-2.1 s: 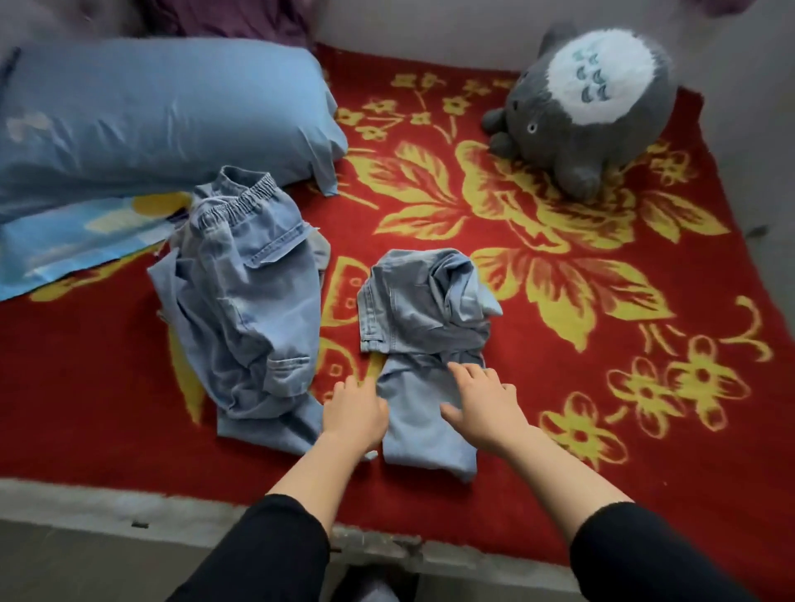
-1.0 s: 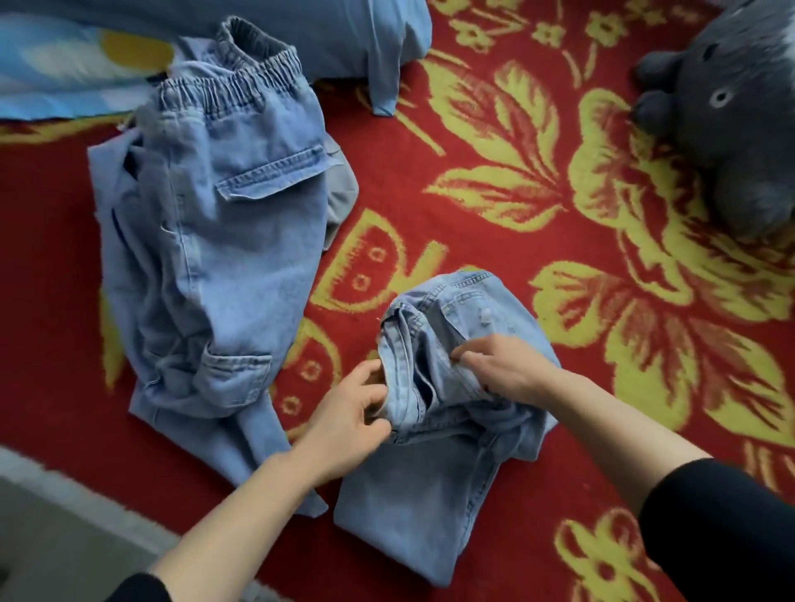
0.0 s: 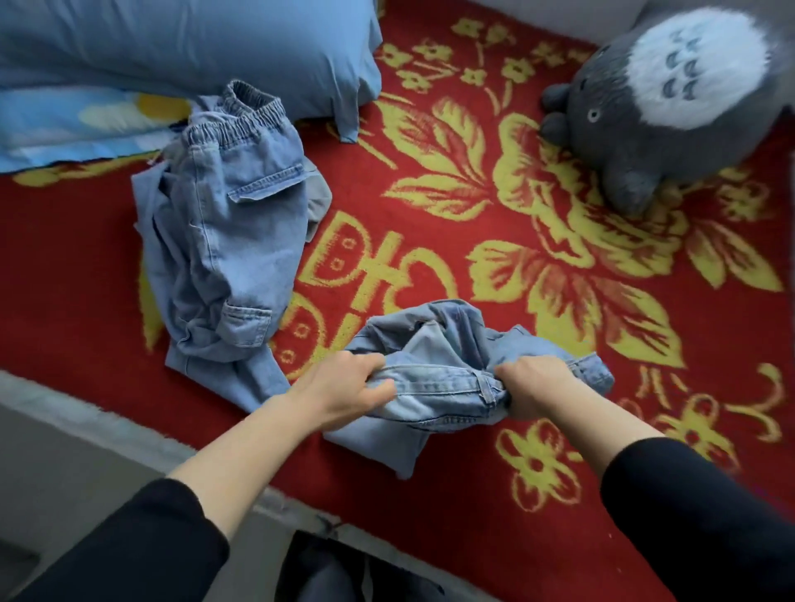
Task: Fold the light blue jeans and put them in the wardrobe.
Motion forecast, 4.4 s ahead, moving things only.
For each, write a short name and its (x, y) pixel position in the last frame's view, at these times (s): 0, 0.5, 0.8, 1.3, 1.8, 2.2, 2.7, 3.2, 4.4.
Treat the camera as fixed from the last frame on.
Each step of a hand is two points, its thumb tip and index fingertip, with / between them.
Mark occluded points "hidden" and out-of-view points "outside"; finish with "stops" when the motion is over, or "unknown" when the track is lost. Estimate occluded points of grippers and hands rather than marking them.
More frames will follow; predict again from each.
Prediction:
light blue ripped jeans: (437, 379) (486, 328) (602, 224) (720, 34) outside (591, 176) (460, 360) (456, 384) (412, 361)
left hand: (395, 384)/(363, 383) (457, 176)/(417, 175) unknown
right hand: (502, 396)/(500, 381) (754, 300)/(773, 285) outside unknown

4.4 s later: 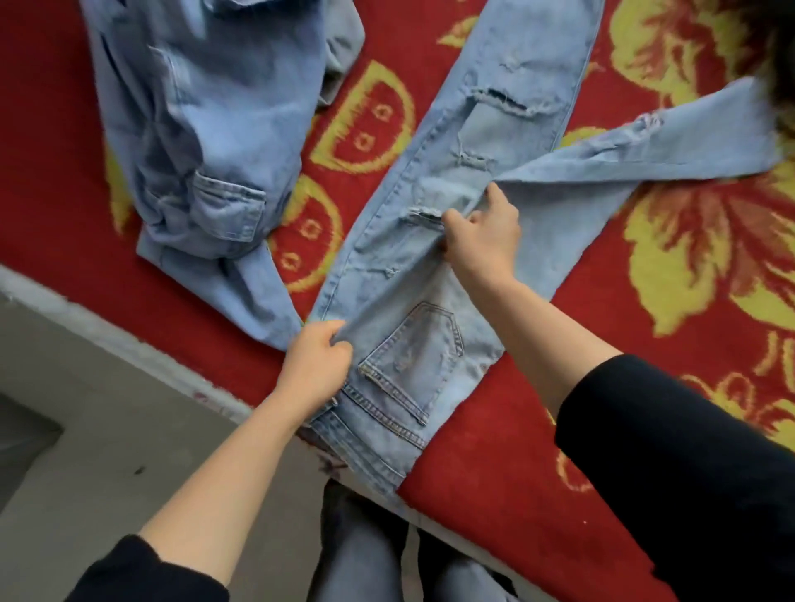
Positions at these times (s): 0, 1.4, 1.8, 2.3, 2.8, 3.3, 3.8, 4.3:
light blue ripped jeans: (453, 285) (492, 203) (482, 210) (468, 211) (434, 230) (435, 231) (447, 290) (470, 424)
left hand: (343, 346)/(342, 358) (426, 153)/(427, 149) (418, 149)/(420, 152) (402, 139)/(404, 147) (383, 234)/(365, 222) (313, 306)/(302, 309) (338, 415)/(343, 330) (367, 528)/(371, 536)
right hand: (452, 215)/(460, 204) outside (507, 12)/outside (494, 43)/(491, 55) (465, 212)/(481, 191) (434, 354)/(463, 362) (456, 427)/(472, 383) (537, 547)/(516, 581)

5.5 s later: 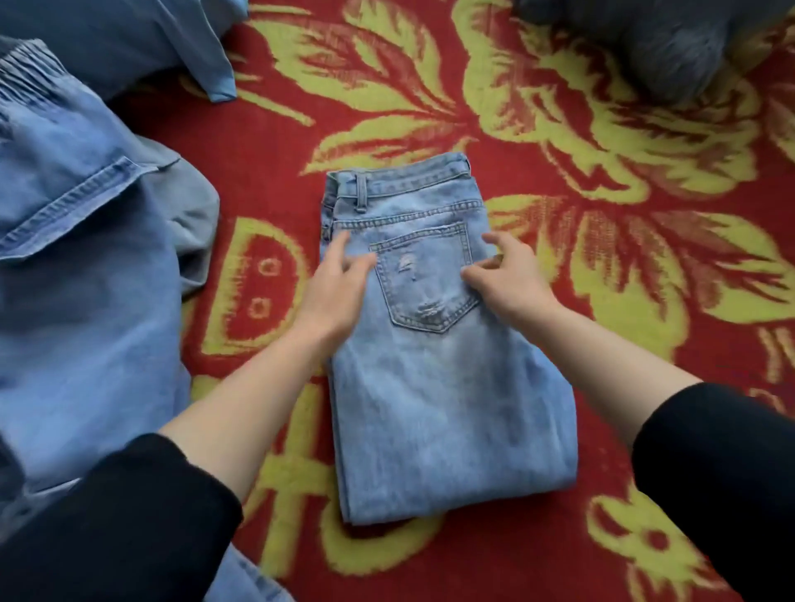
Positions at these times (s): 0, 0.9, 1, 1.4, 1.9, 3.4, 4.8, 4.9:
light blue ripped jeans: (441, 354) (425, 335) (436, 361) outside (465, 506) hidden outside outside
left hand: (378, 251)/(354, 230) (386, 457)/(399, 453) (375, 475)/(386, 489) outside (368, 430)/(375, 424) unknown
right hand: (460, 272)/(475, 238) (506, 419)/(523, 440) (511, 422)/(544, 444) outside (503, 397)/(497, 394) unknown

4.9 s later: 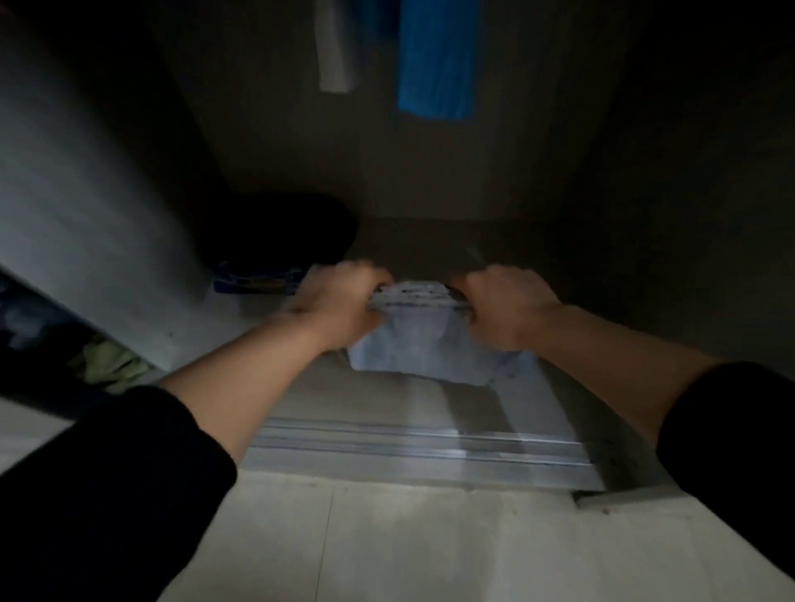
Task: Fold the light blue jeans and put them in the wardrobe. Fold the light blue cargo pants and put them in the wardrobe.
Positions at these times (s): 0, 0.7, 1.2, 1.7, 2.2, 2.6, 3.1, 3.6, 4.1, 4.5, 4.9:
light blue ripped jeans: (425, 335) (401, 295) (393, 260) (393, 250) (393, 250) hidden hidden hidden hidden hidden hidden
left hand: (381, 306)/(396, 283) (356, 332)/(366, 317) (366, 303)/(365, 275) (378, 315)/(364, 288) (449, 307)/(434, 278) unknown
right hand: (459, 315)/(446, 288) (430, 330)/(417, 313) (416, 298)/(416, 276) (416, 316)/(421, 289) (496, 336)/(510, 282) unknown

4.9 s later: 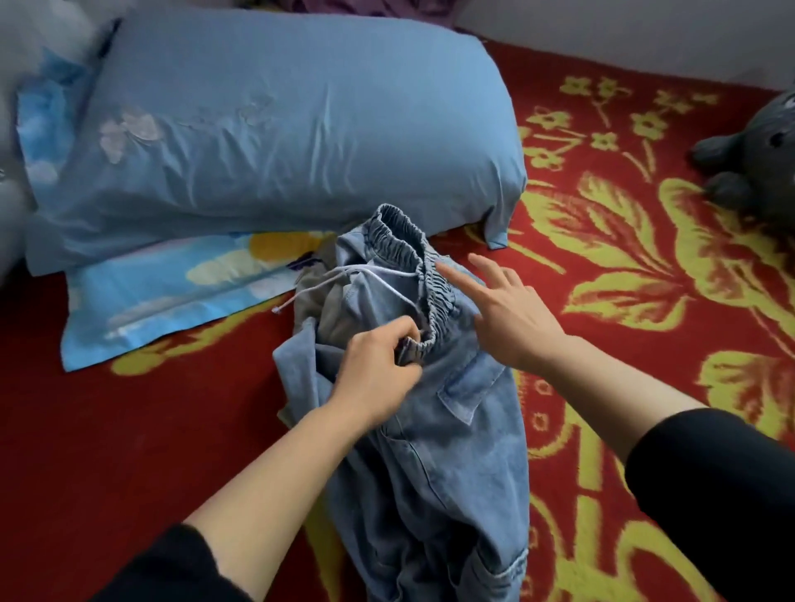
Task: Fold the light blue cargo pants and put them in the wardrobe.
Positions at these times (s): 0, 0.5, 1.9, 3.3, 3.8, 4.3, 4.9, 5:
light blue cargo pants: (429, 428) (422, 507) hidden hidden outside outside (691, 592) (691, 592)
left hand: (409, 364)/(412, 349) (424, 531)/(450, 532) unknown
right hand: (480, 314)/(438, 256) (445, 389)/(356, 400) unknown

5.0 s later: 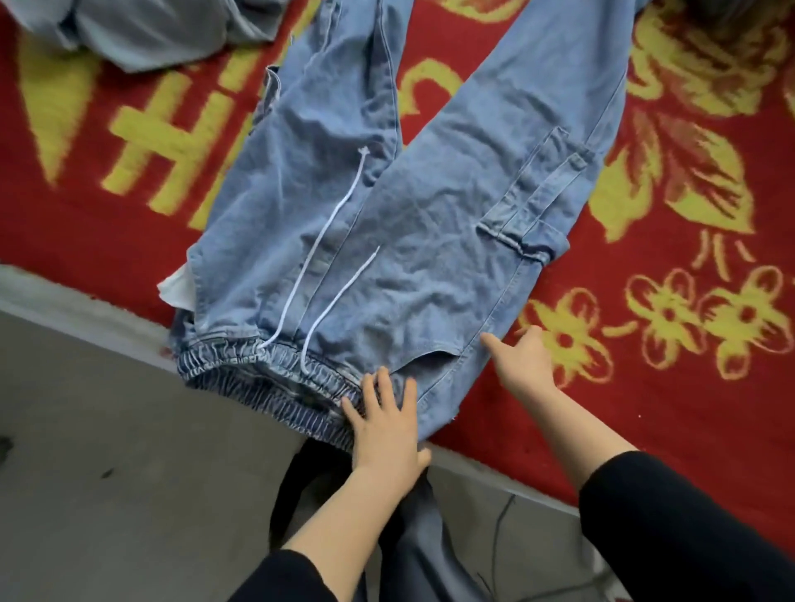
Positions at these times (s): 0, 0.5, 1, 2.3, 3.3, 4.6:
light blue cargo pants: (391, 217) (386, 202) (399, 212) (422, 239) (334, 186) (387, 159)
left hand: (423, 442)/(404, 373) (398, 434)/(404, 425) (403, 408)/(381, 368) (442, 429)/(438, 395) (236, 193)/(211, 165) (356, 25)/outside
right hand: (480, 334)/(508, 339) (499, 268)/(506, 263) (502, 305)/(527, 244) (520, 302)/(535, 293) (326, 114)/(324, 99) outside

